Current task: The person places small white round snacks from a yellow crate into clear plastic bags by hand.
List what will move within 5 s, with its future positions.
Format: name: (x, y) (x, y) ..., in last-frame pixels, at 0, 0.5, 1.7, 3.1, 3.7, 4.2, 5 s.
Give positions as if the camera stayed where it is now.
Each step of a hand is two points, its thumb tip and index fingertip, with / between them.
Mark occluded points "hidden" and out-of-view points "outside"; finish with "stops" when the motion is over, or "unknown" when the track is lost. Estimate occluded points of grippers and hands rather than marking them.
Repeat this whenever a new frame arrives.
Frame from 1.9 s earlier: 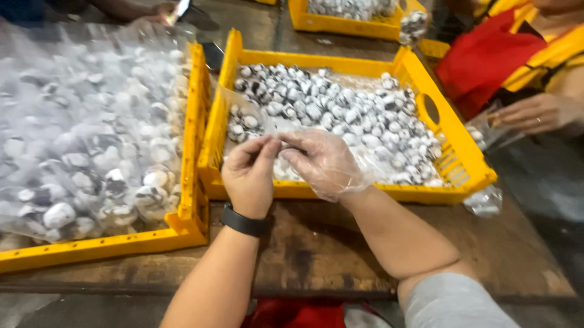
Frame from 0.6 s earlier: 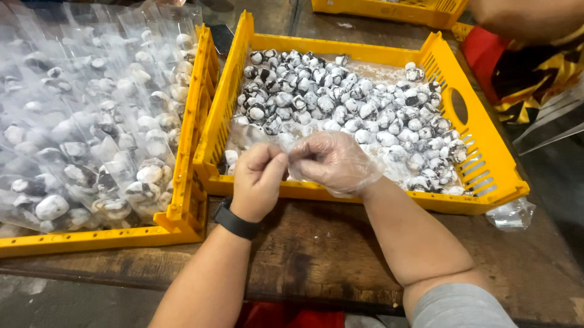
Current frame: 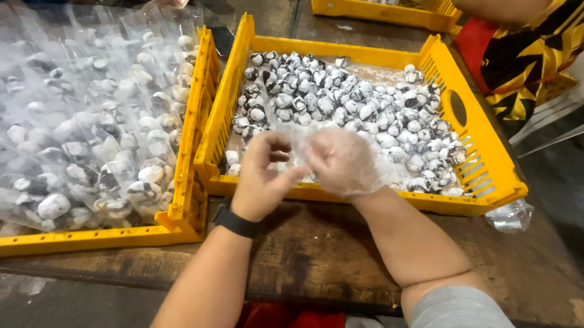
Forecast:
clear plastic bag: (283, 123) (314, 126) (277, 100) (278, 114) (360, 120) (344, 213) (329, 166)
left hand: (296, 162)/(283, 145) (293, 156)/(289, 143) (305, 162)/(311, 153) (321, 202)/(314, 204) (294, 179)/(296, 169) (297, 174)/(314, 136) (278, 141)/(292, 132)
right hand: (306, 147)/(308, 159) (306, 153)/(305, 157) (287, 139)/(277, 106) (299, 87)/(290, 98) (332, 118)/(344, 107) (295, 208)/(289, 194) (402, 202)/(374, 174)

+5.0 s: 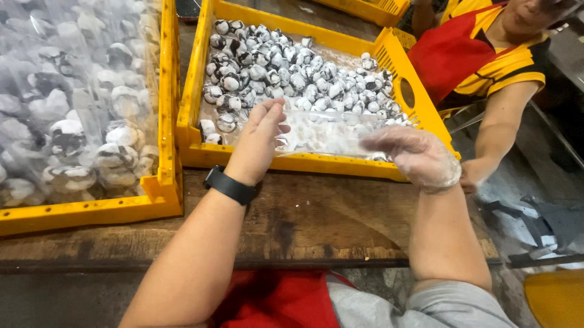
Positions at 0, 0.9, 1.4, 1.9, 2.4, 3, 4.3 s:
clear plastic bag: (327, 133) (263, 75) (262, 67) (244, 72) (262, 73) (262, 59) (328, 91)
handful of white round snacks: hidden hidden hidden hidden (322, 47) (319, 5) hidden
left hand: (277, 108)/(284, 102) (204, 83)/(234, 72) (194, 83)/(227, 68) (185, 83)/(216, 71) (198, 86)/(224, 82) (194, 87)/(225, 78) (325, 81)/(308, 41)
right hand: (392, 162)/(371, 139) (295, 84)/(291, 80) (228, 129)/(223, 129) (218, 134)/(218, 136) (319, 28)/(311, 31) (292, 5)/(301, 11) (337, 116)/(331, 112)

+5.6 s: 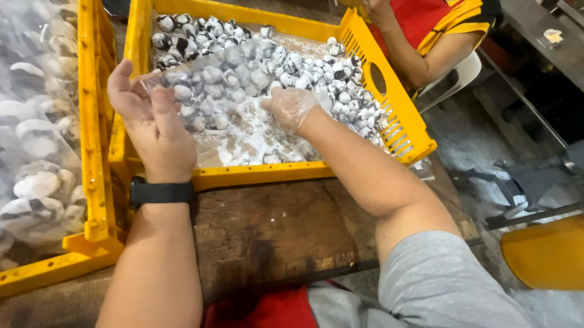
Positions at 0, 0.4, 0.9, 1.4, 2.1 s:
handful of white round snacks: hidden (312, 102) (342, 44) (352, 81) (371, 76)
right hand: (273, 120)/(269, 110) (297, 93)/(296, 94) (342, 23)/(338, 32) (345, 71)/(339, 60) (386, 63)/(373, 66)

